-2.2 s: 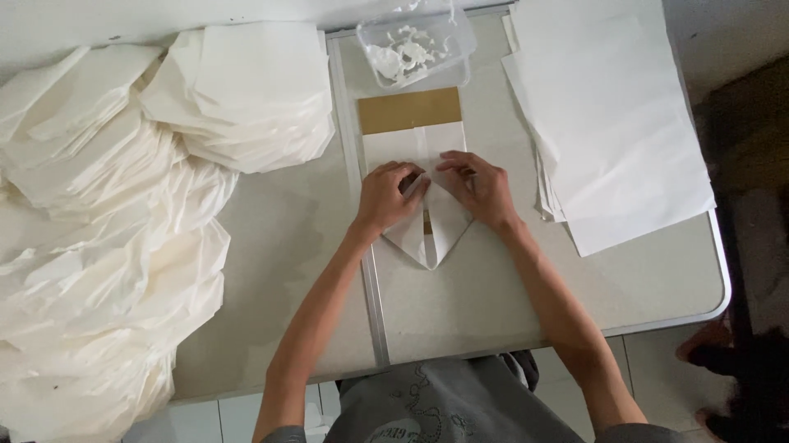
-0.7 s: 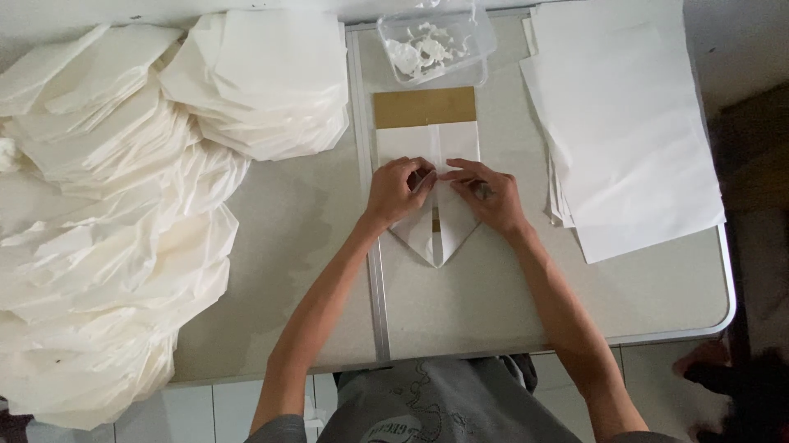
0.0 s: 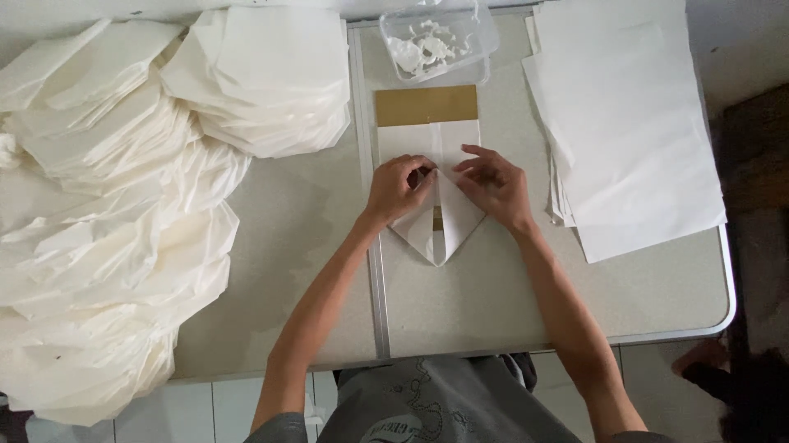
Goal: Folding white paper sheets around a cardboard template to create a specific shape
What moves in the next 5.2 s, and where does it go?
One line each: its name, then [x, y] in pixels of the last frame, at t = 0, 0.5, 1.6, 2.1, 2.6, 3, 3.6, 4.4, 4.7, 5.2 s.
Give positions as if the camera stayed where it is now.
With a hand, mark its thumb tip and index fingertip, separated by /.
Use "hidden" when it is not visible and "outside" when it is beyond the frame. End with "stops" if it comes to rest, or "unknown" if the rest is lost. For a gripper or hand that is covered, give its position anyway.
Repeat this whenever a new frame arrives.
left hand: [437, 172]/[435, 171] [441, 171]/[436, 174] [442, 175]/[436, 154] stops
right hand: [453, 178]/[459, 151] [451, 184]/[452, 158] [440, 243]/[473, 173] [408, 228]/[429, 157] [405, 231]/[433, 147] [422, 280]/[422, 197] [384, 228]/[400, 149] [433, 250]/[460, 159] [428, 241]/[466, 159] [438, 236]/[498, 157]

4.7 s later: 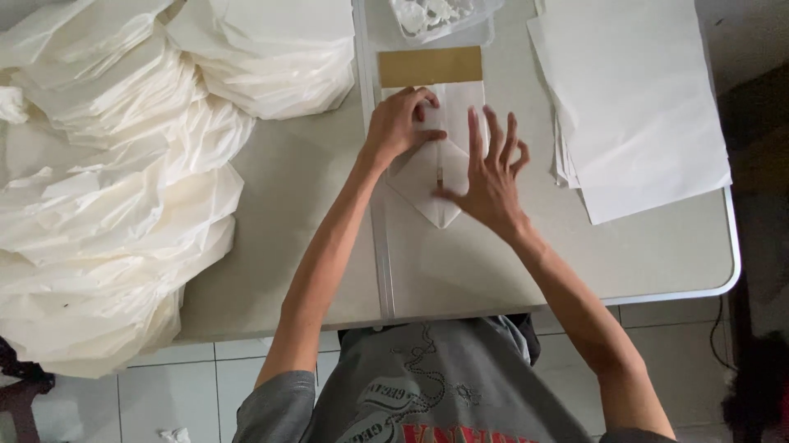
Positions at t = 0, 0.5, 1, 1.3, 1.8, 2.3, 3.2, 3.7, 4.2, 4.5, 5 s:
left hand: [443, 138]/[436, 110] [444, 140]/[434, 109] [434, 116]/[436, 113] [421, 159]/[414, 150] [425, 149]/[423, 128] [429, 166]/[431, 112] [428, 166]/[430, 120] [427, 162]/[428, 134] [428, 160]/[426, 130] [430, 160]/[424, 128] [430, 156]/[417, 140]
right hand: [431, 200]/[469, 110] [441, 194]/[502, 108] [475, 183]/[479, 115] [458, 147]/[457, 101] [445, 151]/[434, 146] [449, 145]/[436, 145] [479, 134]/[455, 144] [436, 63]/[430, 47] [435, 63]/[430, 30] [455, 159]/[452, 130] [457, 156]/[453, 144]

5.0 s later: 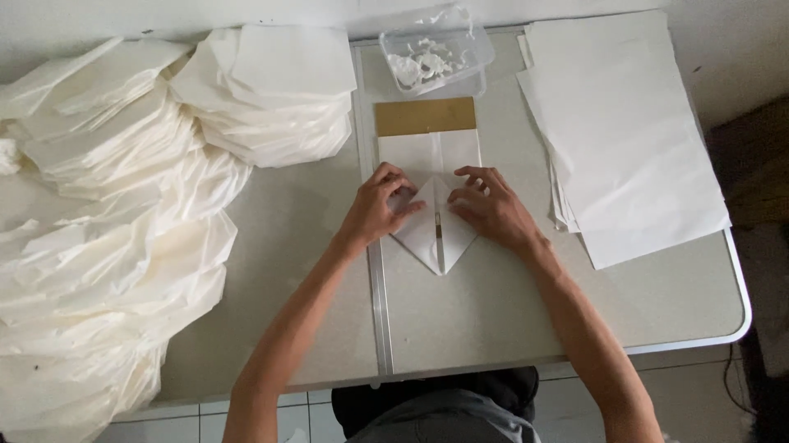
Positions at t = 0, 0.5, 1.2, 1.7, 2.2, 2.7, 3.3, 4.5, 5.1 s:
right hand: [454, 205]/[450, 194] [458, 202]/[454, 164] [457, 204]/[453, 172] [456, 193]/[454, 164] [458, 200]/[451, 168] [454, 208]/[445, 190] [455, 206]/[452, 173] stops

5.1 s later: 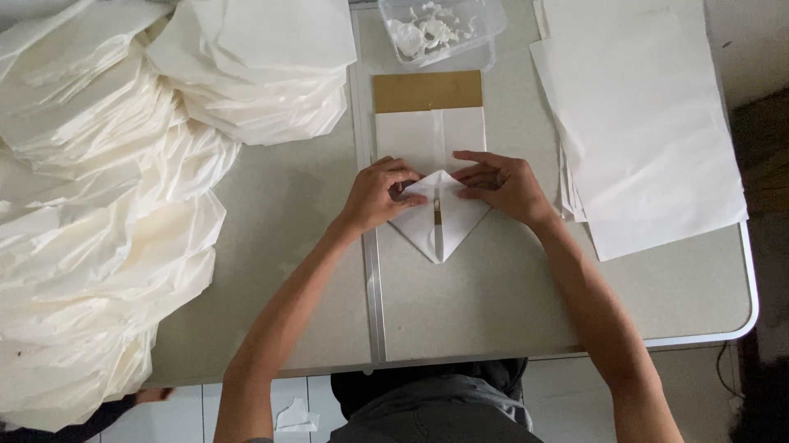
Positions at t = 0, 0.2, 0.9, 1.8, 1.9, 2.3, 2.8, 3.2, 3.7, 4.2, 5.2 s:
left hand: [429, 200]/[421, 182] [425, 188]/[420, 184] [424, 187]/[422, 182] [436, 204]/[429, 190] [442, 207]/[432, 171] [436, 204]/[430, 194] [441, 208]/[426, 197] [441, 212]/[424, 200] [434, 196]/[427, 202] [431, 198]/[428, 200] [439, 213]/[429, 198]
right hand: [460, 198]/[455, 153] [464, 188]/[460, 155] [464, 185]/[461, 166] [475, 190]/[461, 179] [474, 179]/[464, 152] [443, 197]/[444, 163] [447, 198]/[445, 164] [465, 182]/[452, 152] [453, 193]/[446, 161] stops

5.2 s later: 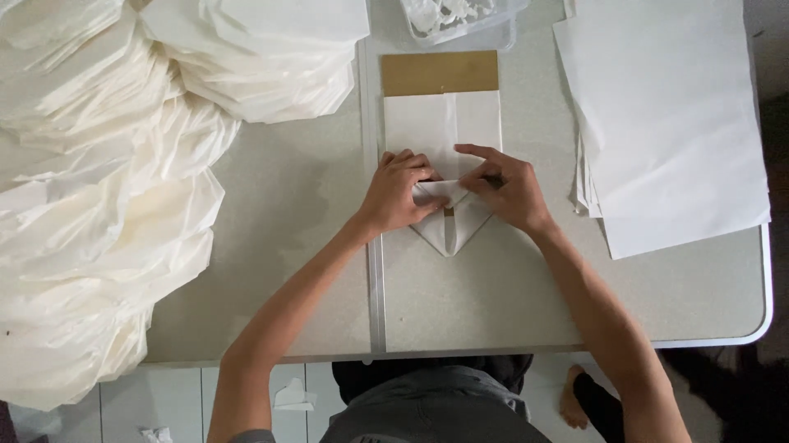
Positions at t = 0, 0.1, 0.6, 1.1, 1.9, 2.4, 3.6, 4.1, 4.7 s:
left hand: [447, 203]/[437, 186] [448, 203]/[440, 185] [449, 195]/[439, 185] [449, 196]/[436, 185] [452, 197]/[438, 184] [419, 172]/[443, 156] [451, 203]/[442, 173] [452, 205]/[441, 172] [448, 187]/[447, 182]
right hand: [464, 183]/[458, 147] [474, 176]/[455, 149] [475, 174]/[460, 144] [486, 170]/[465, 141] [475, 192]/[465, 145] [471, 187]/[463, 148] [455, 211]/[460, 145] [448, 189]/[457, 140] [465, 192]/[468, 139]

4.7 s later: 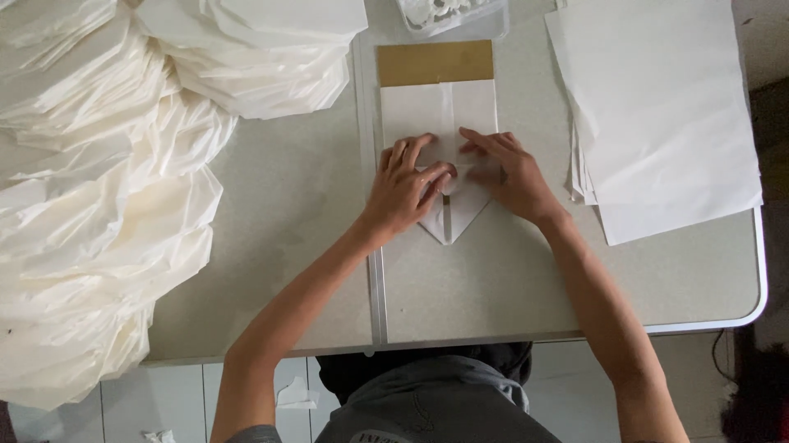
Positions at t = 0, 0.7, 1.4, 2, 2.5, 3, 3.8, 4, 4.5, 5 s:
left hand: [445, 177]/[445, 173] [435, 185]/[451, 153] [440, 172]/[442, 160] [432, 151]/[423, 153] [427, 161]/[425, 156] [428, 169]/[426, 156] [431, 182]/[428, 175] [435, 180]/[425, 176] [455, 200]/[429, 172] [438, 173]/[420, 172]
right hand: [462, 182]/[464, 129] [474, 179]/[469, 127] [464, 172]/[463, 145] [467, 154]/[469, 118] [465, 159]/[466, 119] [468, 162]/[465, 129] [474, 172]/[464, 147] [475, 178]/[465, 155] [446, 182]/[452, 139] [459, 166]/[451, 133]

